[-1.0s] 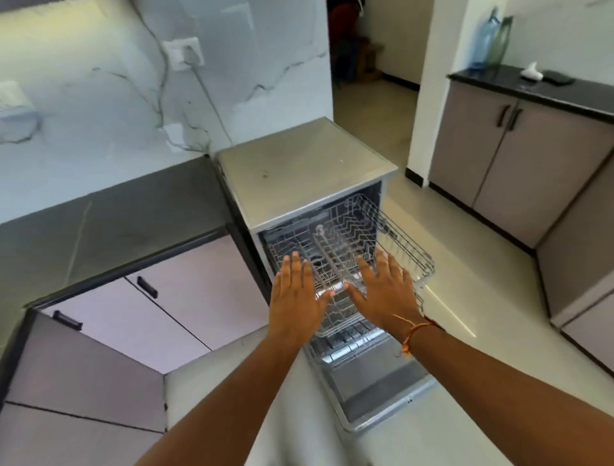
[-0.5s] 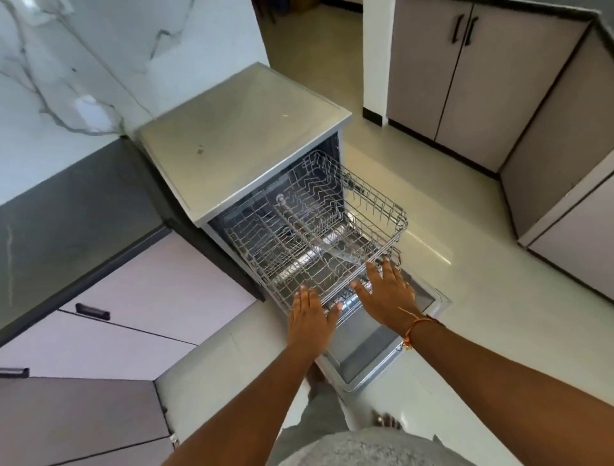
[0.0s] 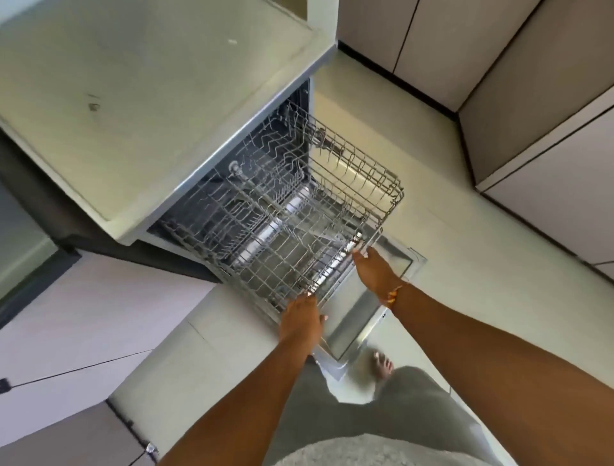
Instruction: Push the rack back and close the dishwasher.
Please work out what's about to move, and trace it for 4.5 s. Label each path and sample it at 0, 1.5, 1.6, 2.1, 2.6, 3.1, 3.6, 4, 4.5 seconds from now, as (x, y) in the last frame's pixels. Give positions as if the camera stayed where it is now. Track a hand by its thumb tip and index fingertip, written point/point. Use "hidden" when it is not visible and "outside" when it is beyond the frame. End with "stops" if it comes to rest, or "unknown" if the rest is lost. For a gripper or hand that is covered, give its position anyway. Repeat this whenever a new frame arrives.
upper wire dishwasher rack: (280, 204) (262, 168) (257, 167) (238, 158) (238, 187) stops
lower wire dishwasher rack: (302, 248) (302, 248) (302, 248) (302, 248) (302, 248) (300, 237) (286, 226) (262, 207) (249, 200)
left hand: (326, 312)/(314, 297) (271, 232)/(271, 230) (264, 229)/(262, 225) (239, 207)/(236, 203) (256, 219)/(264, 217) (319, 287)/(332, 299) (298, 281)/(316, 280) (269, 258)/(283, 259) (242, 231)/(252, 232)
right hand: (352, 247)/(368, 249) (300, 195)/(297, 196) (296, 197)/(290, 192) (272, 179)/(267, 165) (288, 182)/(291, 183) (360, 249)/(362, 261) (343, 239)/(340, 245) (309, 216)/(308, 221) (295, 209)/(293, 217)

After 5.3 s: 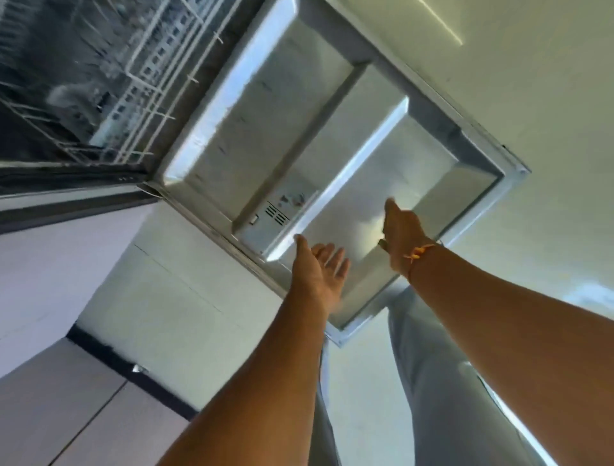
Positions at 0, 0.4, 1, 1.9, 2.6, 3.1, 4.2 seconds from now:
stainless steel dishwasher door: (331, 163) (343, 194) (355, 202) (369, 254) hidden hidden hidden
left hand: (303, 233)/(328, 244) (376, 274)/(370, 282) (421, 317)/(395, 284) (367, 441)/(307, 372) unknown
right hand: (388, 201)/(385, 220) (454, 242)/(428, 251) (467, 242)/(434, 249) (505, 313)/(440, 301) unknown

